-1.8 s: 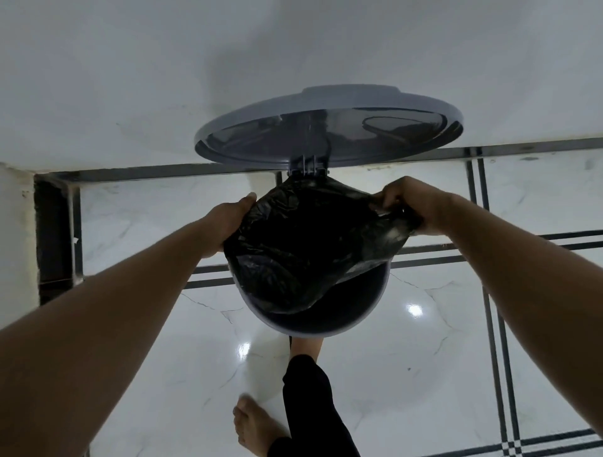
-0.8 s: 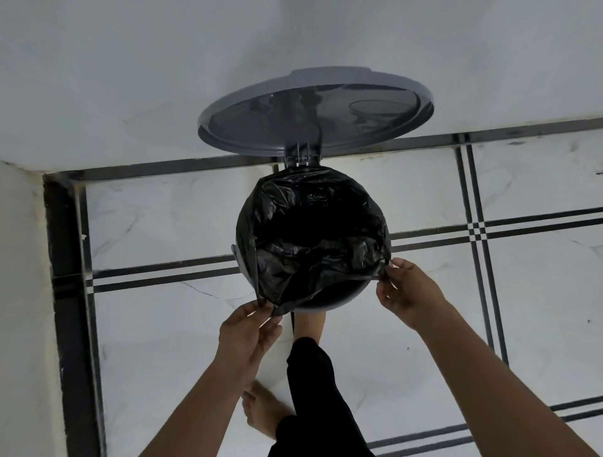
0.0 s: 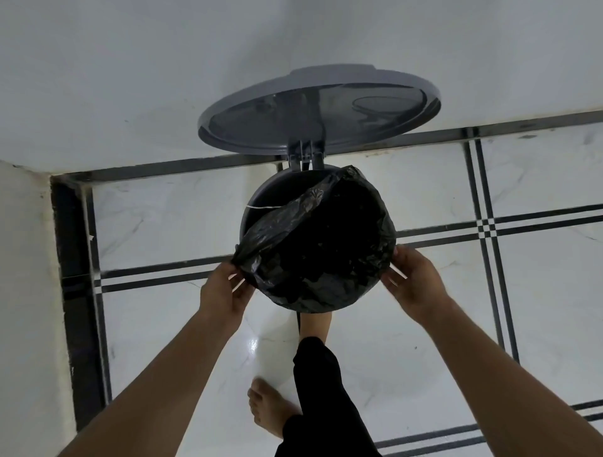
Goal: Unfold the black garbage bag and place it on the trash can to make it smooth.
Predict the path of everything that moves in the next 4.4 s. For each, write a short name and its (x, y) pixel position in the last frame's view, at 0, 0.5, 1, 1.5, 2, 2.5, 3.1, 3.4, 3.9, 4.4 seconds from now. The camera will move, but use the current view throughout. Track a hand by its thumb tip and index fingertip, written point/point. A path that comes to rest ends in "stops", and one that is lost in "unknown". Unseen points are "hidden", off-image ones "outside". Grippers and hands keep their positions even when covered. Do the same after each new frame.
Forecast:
black garbage bag: (325, 243) (317, 244) (312, 237) (312, 236) (311, 236) (311, 237) (318, 231) (319, 231) (318, 231) (312, 236)
left hand: (242, 269)/(242, 263) (237, 235)/(242, 222) (239, 198)/(238, 197) (266, 171)/(265, 174) (252, 197)/(262, 191) (231, 224)/(240, 224) (237, 246)/(249, 245) (234, 245)/(248, 253) (265, 270)/(237, 250) (279, 292)/(246, 275)
right hand: (392, 254)/(388, 251) (387, 217)/(385, 218) (364, 182)/(362, 185) (342, 166)/(341, 170) (352, 170)/(350, 179) (378, 179)/(368, 176) (308, 251)/(312, 250) (309, 248)/(312, 249) (305, 247)/(309, 248) (354, 255)/(353, 237)

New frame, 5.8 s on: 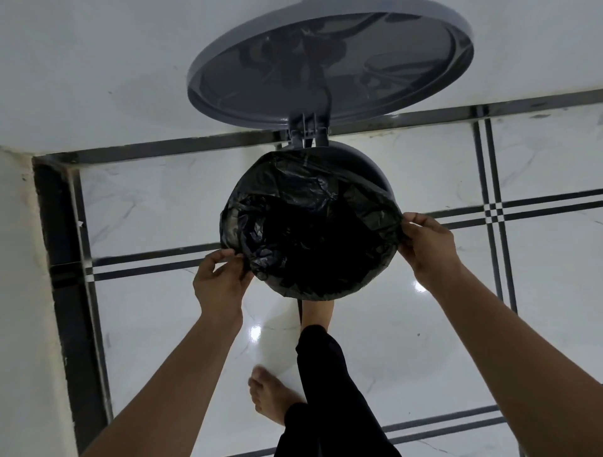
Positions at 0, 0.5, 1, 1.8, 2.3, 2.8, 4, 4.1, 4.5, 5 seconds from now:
left hand: (243, 263)/(235, 254) (249, 257)/(247, 245) (250, 246)/(248, 246) (247, 243)/(245, 245) (235, 207)/(222, 210) (291, 138)/(294, 133) (238, 183)/(250, 194) (237, 197)/(246, 201) (235, 241)/(235, 239) (244, 255)/(244, 247)
right hand: (402, 227)/(401, 218) (401, 226)/(397, 222) (402, 218)/(392, 226) (403, 210)/(387, 229) (394, 192)/(404, 192) (386, 163)/(379, 165) (377, 159)/(370, 176) (381, 160)/(377, 178) (399, 204)/(386, 196) (399, 214)/(398, 215)

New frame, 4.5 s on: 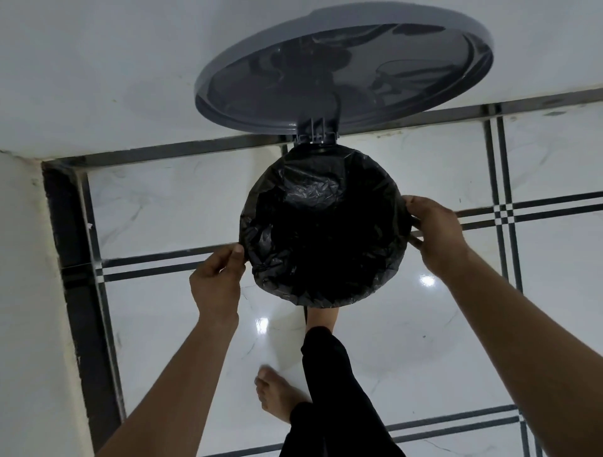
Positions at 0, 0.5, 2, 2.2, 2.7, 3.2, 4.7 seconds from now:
left hand: (240, 250)/(241, 247) (250, 263)/(250, 255) (246, 262)/(249, 258) (251, 261)/(254, 255) (254, 260)/(253, 254) (253, 260)/(253, 257) (251, 249)/(255, 252)
right hand: (406, 213)/(393, 204) (406, 223)/(404, 223) (408, 228)/(402, 225) (403, 234)/(402, 232) (402, 240)/(405, 238) (405, 234)/(398, 239) (412, 225)/(399, 239)

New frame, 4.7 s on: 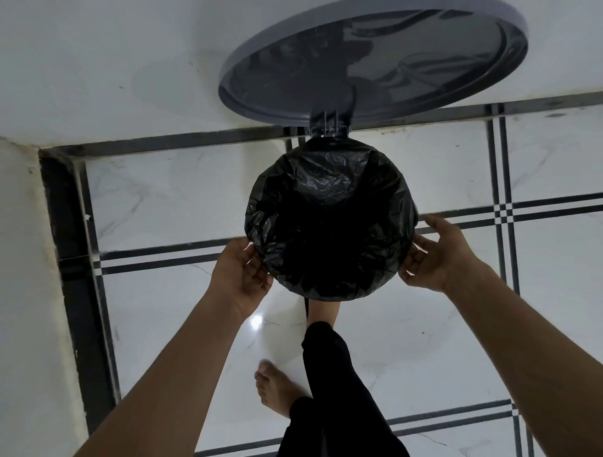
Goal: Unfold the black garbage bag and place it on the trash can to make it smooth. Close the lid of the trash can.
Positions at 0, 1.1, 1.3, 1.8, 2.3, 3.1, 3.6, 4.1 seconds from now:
gray round trash can lid: (372, 62) (372, 62) (372, 62) (372, 62) (372, 62) (372, 62) (379, 112) (336, 225)
left hand: (258, 242)/(262, 245) (232, 208)/(253, 218) (234, 208)/(258, 217) (239, 212)/(256, 221) (243, 211)/(254, 221) (304, 118)/(242, 38) (348, 138)/(350, 87) (318, 311)/(315, 270)
right hand: (420, 221)/(406, 235) (325, 237)/(323, 223) (313, 233)/(318, 227) (322, 217)/(328, 215) (325, 237)/(326, 233) (408, 132)/(398, 122) (455, 126)/(428, 79) (377, 304)/(383, 252)

